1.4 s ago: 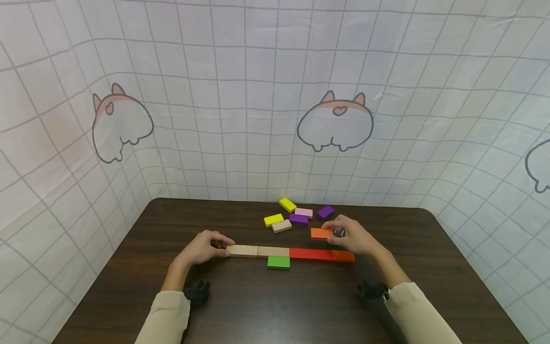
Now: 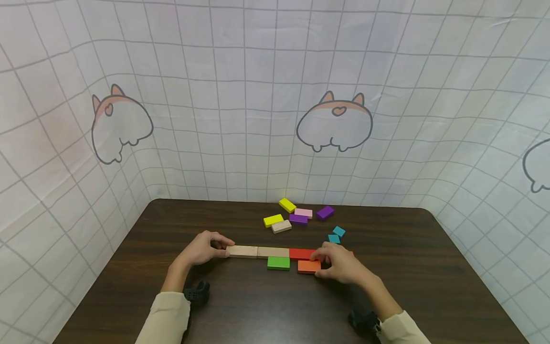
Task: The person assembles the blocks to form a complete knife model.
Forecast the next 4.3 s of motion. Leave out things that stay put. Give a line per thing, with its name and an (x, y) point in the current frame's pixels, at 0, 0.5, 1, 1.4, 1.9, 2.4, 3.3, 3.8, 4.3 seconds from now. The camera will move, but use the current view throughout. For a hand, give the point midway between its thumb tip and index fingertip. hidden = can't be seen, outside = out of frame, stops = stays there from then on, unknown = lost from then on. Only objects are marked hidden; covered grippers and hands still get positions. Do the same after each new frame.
right hand: (310, 263) (311, 264) (309, 261) (306, 261) (304, 261) (304, 261) (300, 223) stops

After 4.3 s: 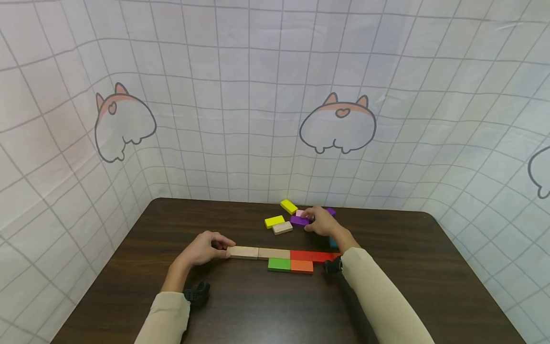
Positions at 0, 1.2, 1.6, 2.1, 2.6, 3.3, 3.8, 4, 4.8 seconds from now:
purple rectangular block: (300, 221) (305, 226) (312, 234) (327, 258) (330, 271) (329, 271) (326, 269) stops
right hand: (301, 222) (306, 225) (313, 235) (327, 256) (331, 268) (331, 268) (329, 266) stops

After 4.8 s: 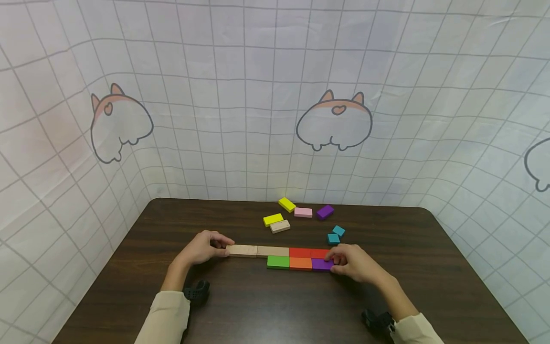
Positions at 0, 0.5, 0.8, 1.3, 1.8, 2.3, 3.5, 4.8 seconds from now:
purple rectangular block: (326, 211) (326, 211) (326, 211) (326, 211) (325, 212) (322, 214) (322, 221) (300, 277)
right hand: (326, 261) (326, 262) (328, 248) (328, 216) (327, 210) (324, 213) (325, 220) (306, 273)

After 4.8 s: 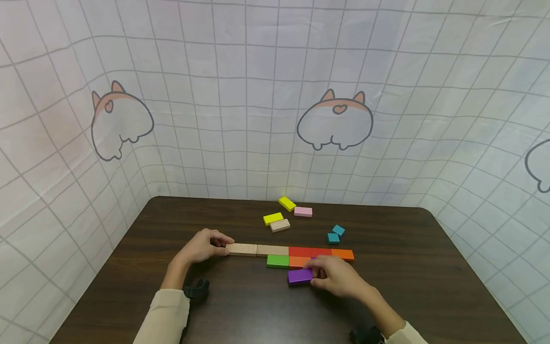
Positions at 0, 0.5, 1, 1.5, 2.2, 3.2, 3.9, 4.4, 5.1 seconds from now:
purple rectangular block: (300, 276) (295, 277) (292, 278) (285, 274) (279, 273) stops
right hand: (305, 272) (301, 274) (298, 273) (291, 271) (285, 269) (285, 259) (288, 223) (285, 221) (283, 224)

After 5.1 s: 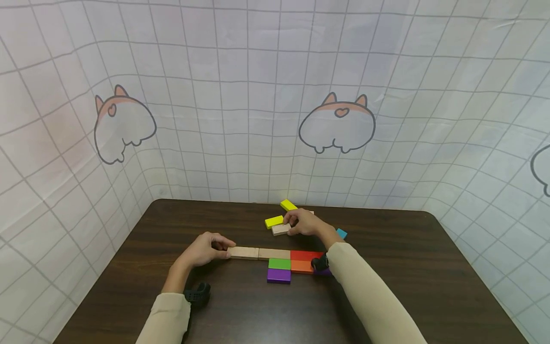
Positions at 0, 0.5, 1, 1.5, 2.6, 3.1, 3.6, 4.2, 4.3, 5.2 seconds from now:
short natural wood block: (281, 229) (280, 230) (282, 230) (290, 239) (308, 277) (307, 281) (307, 282) (304, 277) stops
right hand: (285, 227) (285, 229) (285, 228) (294, 238) (312, 273) (312, 277) (310, 277) (307, 274) stops

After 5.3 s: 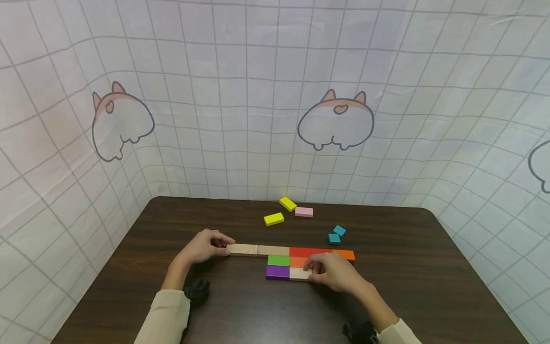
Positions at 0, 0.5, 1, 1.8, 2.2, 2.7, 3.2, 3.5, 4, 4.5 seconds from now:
pink rectangular block: (304, 212) (304, 212) (304, 212) (304, 212) (305, 212) (303, 217) (303, 221) (304, 223) (319, 241) (333, 261)
right hand: (305, 271) (306, 270) (308, 227) (308, 212) (306, 212) (306, 217) (306, 220) (308, 222) (322, 240) (336, 258)

